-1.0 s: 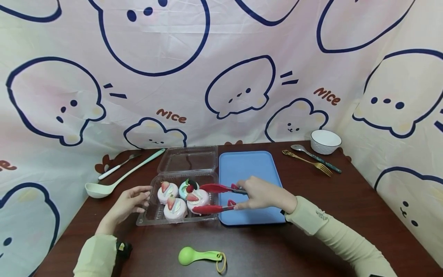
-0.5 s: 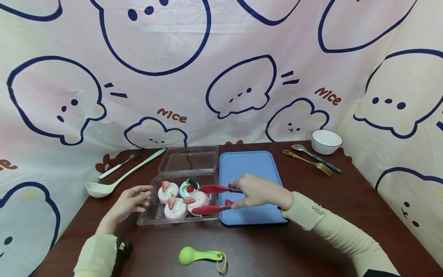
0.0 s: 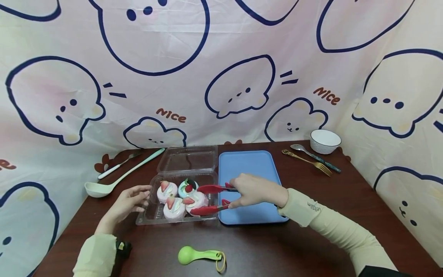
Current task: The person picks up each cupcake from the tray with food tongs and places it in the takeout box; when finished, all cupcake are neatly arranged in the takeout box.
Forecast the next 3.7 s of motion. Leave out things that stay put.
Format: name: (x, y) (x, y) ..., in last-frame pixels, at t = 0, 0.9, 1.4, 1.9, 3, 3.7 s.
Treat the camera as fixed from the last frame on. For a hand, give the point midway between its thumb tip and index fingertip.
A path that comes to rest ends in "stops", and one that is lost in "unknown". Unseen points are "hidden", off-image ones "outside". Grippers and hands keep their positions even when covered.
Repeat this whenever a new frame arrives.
red food tongs: (219, 199) (219, 198) (221, 194) (246, 183) (308, 181) (306, 182)
right hand: (226, 202) (226, 201) (228, 196) (252, 186) (312, 187) (310, 197)

